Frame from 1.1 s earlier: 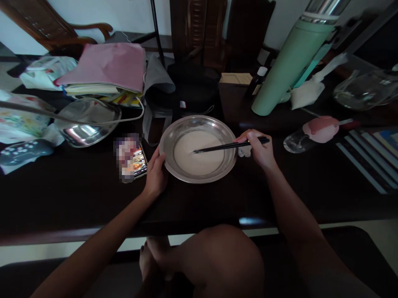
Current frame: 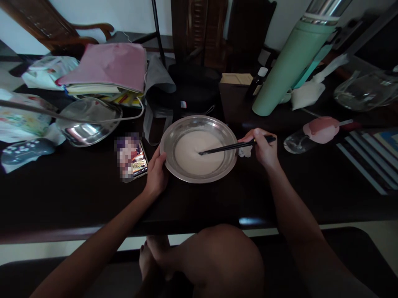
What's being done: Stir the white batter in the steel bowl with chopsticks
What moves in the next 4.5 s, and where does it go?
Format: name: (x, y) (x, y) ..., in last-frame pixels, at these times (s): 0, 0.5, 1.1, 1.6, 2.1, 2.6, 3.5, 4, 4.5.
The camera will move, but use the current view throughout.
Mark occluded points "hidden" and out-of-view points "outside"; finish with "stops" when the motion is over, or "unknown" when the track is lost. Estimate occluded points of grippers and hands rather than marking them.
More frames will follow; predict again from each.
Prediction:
pair of black chopsticks: (238, 146) (230, 147) (233, 147) (235, 143) (231, 149) (235, 144) (229, 146) (236, 147) (230, 145)

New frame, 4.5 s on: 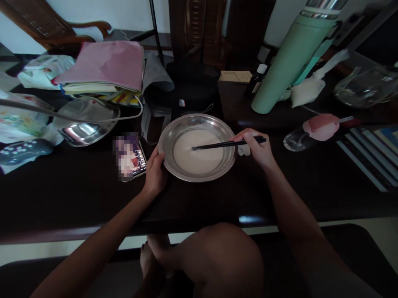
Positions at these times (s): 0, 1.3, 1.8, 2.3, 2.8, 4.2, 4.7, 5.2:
pair of black chopsticks: (229, 144) (228, 145) (235, 146) (228, 146) (237, 142) (236, 145) (228, 145) (236, 144)

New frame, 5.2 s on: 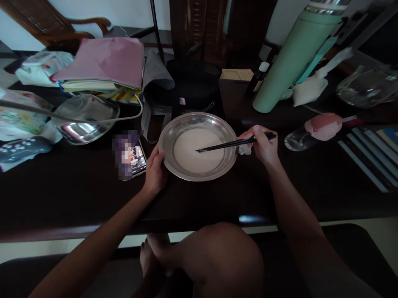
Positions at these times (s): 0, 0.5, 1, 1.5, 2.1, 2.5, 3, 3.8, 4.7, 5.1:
pair of black chopsticks: (236, 142) (230, 143) (235, 141) (228, 143) (234, 145) (228, 142) (242, 141) (231, 144) (241, 142) (232, 144)

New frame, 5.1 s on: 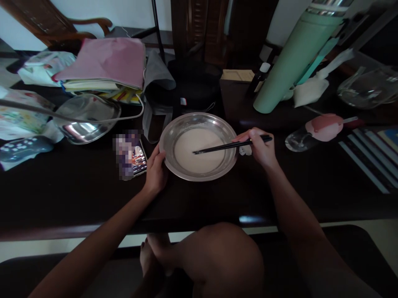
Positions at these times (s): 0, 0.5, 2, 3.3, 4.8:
pair of black chopsticks: (233, 145) (241, 141) (229, 145) (230, 142) (237, 144)

